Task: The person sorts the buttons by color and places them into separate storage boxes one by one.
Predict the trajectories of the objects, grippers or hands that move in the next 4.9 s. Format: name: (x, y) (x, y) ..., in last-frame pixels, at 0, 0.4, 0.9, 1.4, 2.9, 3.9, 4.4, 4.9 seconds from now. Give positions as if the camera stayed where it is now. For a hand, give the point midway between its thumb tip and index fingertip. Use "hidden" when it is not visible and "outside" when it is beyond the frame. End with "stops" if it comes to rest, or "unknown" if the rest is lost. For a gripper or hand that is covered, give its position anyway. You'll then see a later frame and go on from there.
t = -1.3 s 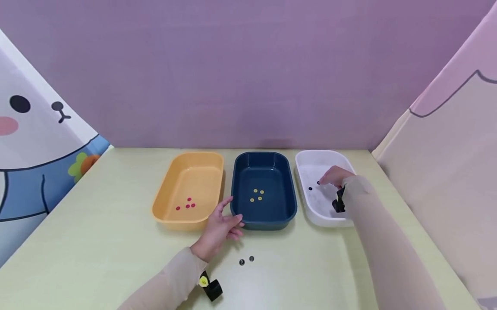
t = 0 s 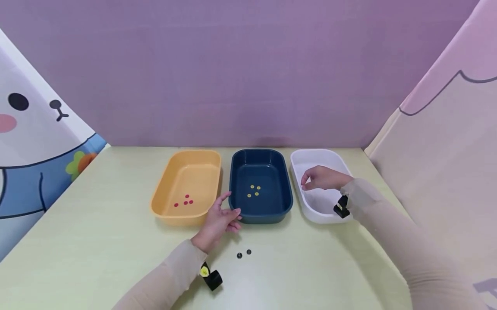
small black button: (248, 251) (248, 251) (248, 251) (248, 251) hidden (290, 246) (315, 242) (325, 218)
right hand: (302, 188) (295, 197) (279, 220) (252, 247) (260, 257) (290, 248) (315, 243) (325, 219)

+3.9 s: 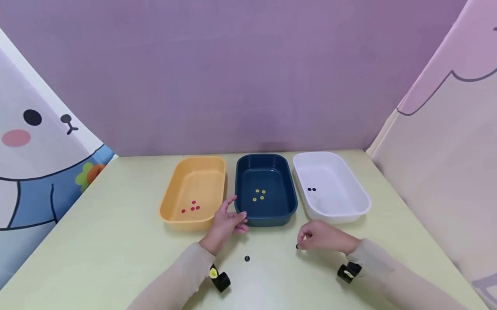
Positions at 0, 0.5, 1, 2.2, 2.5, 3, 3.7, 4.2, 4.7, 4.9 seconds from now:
small black button: (297, 246) (322, 241) (330, 217) (320, 169) (319, 170) (319, 181) (320, 185) stops
right hand: (298, 248) (322, 243) (330, 218) (322, 171) (321, 174) (320, 183) (322, 189) (319, 184) (308, 195) (300, 220)

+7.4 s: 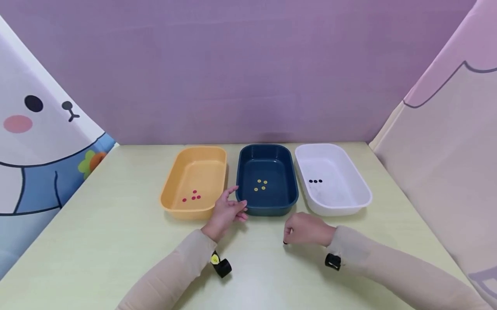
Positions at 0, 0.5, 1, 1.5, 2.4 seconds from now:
small black button: (285, 243) (301, 229) (317, 194) (322, 158) hidden
right hand: (286, 240) (301, 229) (317, 194) (323, 162) unknown

